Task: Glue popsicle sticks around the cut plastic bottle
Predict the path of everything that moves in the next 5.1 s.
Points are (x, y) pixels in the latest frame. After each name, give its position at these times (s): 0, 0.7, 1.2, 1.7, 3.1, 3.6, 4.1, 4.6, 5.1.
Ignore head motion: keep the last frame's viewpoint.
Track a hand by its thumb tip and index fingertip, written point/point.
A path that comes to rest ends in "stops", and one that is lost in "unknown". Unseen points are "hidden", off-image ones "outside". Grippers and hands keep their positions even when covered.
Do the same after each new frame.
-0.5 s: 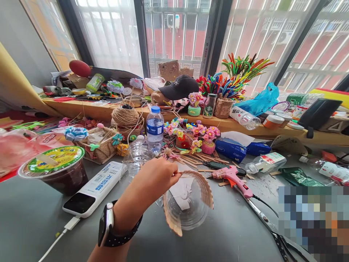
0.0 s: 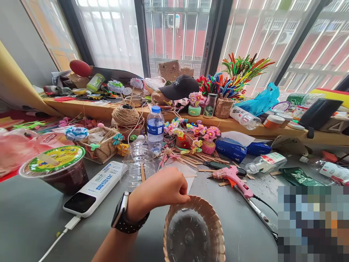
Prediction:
cut plastic bottle covered with popsicle sticks: (194, 233) (204, 231) (206, 232) (202, 231) (205, 227) (205, 227) (190, 207) stops
wooden popsicle stick: hidden hidden hidden hidden (184, 171) (181, 171) (187, 157) (201, 169) (215, 166)
white tissue sheet: (187, 178) (187, 178) (187, 178) (187, 178) (187, 178) (189, 176) (194, 170) stops
left hand: (186, 195)/(181, 202) (189, 200)/(185, 204) (205, 209)/(188, 198) (189, 200)/(180, 204) (174, 166)/(175, 171) (174, 169)/(172, 172) (175, 156)/(174, 159) (191, 172)/(191, 174) (180, 174)/(181, 178)

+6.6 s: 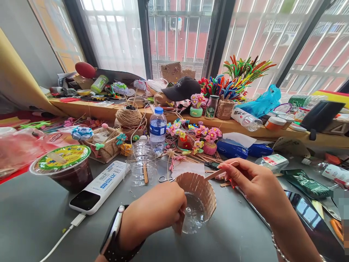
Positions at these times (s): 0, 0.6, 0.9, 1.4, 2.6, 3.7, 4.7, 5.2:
cut plastic bottle covered with popsicle sticks: (195, 202) (194, 206) (194, 198) (195, 198) (194, 204) (189, 200) (189, 197) (196, 199)
wooden popsicle stick: (219, 172) (214, 196) (209, 197) (204, 195) hidden hidden hidden hidden
left hand: (175, 215)/(181, 225) (201, 193)/(202, 183) (203, 185)/(203, 173) (206, 206)/(204, 172) (211, 199)/(194, 184) (202, 182)/(199, 181) (200, 179)/(196, 182) (215, 215)/(201, 209)
right hand: (224, 165)/(220, 171) (214, 170)/(220, 186) (206, 175)/(210, 183) (199, 176)/(202, 179) (196, 177)/(205, 187) (204, 232)/(190, 166) (199, 226)/(187, 167) (228, 169)/(233, 165)

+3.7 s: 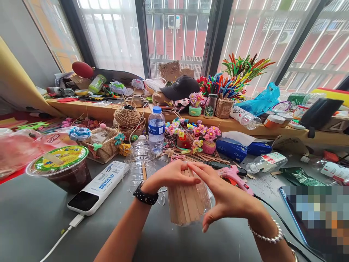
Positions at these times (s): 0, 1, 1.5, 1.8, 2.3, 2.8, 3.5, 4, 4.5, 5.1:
cut plastic bottle covered with popsicle sticks: (188, 199) (188, 196) (195, 198) (196, 199) (197, 205) stops
pink hot glue gun: (233, 175) (233, 175) (229, 174) (231, 172) (233, 168) (244, 151) (238, 148) (238, 149) (242, 148) (242, 148)
left hand: (201, 182)/(198, 181) (199, 178)/(195, 181) (214, 214)/(200, 208) (217, 212)/(201, 216) (200, 181)/(201, 188) (193, 166)/(196, 161) (197, 166)/(194, 164) stops
right hand: (203, 231)/(188, 165) (198, 225)/(185, 167) (227, 167)/(232, 164) unknown

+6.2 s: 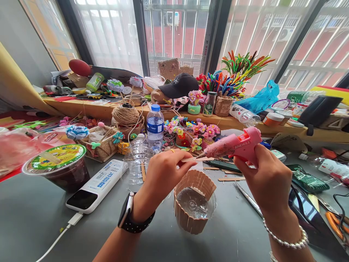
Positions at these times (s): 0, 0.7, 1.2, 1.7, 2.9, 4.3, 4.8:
wooden popsicle stick: (197, 159) (197, 158) (197, 158) (196, 158) (195, 157) (202, 160) (204, 154)
pink hot glue gun: (241, 144) (245, 143) (247, 142) (250, 143) (256, 143) hidden (264, 139)
left hand: (195, 162)/(192, 160) (193, 161)/(190, 161) (193, 161)/(190, 162) (193, 161)/(191, 160) (191, 161)/(189, 158) (198, 164)/(198, 158) (190, 159)/(199, 154)
right hand: (235, 154)/(243, 153) (240, 155)/(247, 148) (242, 154)/(252, 149) (248, 154)/(254, 149) (251, 154)/(263, 149) unknown

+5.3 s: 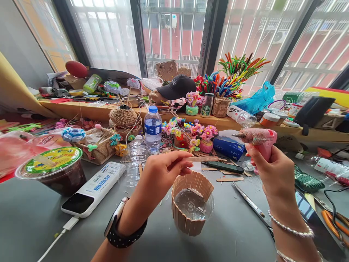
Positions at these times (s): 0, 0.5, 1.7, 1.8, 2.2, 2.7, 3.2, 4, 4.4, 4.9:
pink hot glue gun: (261, 139) (247, 144) (247, 145) (247, 145) (248, 145) (249, 144) (250, 144) (254, 145) (256, 144) (257, 144)
left hand: (188, 160)/(193, 156) (195, 165)/(193, 160) (194, 165)/(193, 159) (194, 164)/(193, 159) (195, 164)/(194, 158) (194, 163)/(193, 158) stops
right hand: (246, 149)/(251, 152) (237, 155)/(253, 163) (240, 155)/(258, 172) (239, 155)/(256, 171) (240, 155)/(257, 172) (241, 156)/(258, 171) (242, 156)/(257, 167) (245, 155)/(259, 166) (245, 155)/(268, 170) (247, 156)/(266, 165)

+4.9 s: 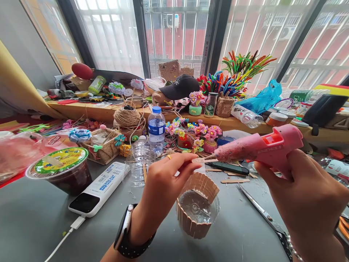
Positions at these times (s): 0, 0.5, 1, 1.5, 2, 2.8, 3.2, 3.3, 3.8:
wooden popsicle stick: (204, 160) (204, 160) (203, 158) (198, 154) stops
pink hot glue gun: (268, 146) (269, 146) (270, 145) (275, 143) (275, 143) (275, 143) (273, 143) (274, 143) (269, 143)
left hand: (199, 165)/(199, 160) (197, 164)/(198, 160) (196, 163)/(195, 158) (191, 159)/(189, 155) (189, 162)/(189, 155) stops
right hand: (257, 158)/(278, 169) (258, 159)/(280, 172) (260, 156)/(283, 170) (262, 155)/(280, 160) (261, 155)/(280, 161) (259, 156)/(279, 157) (261, 155)/(280, 159) (260, 155)/(279, 158) (260, 154)/(276, 156)

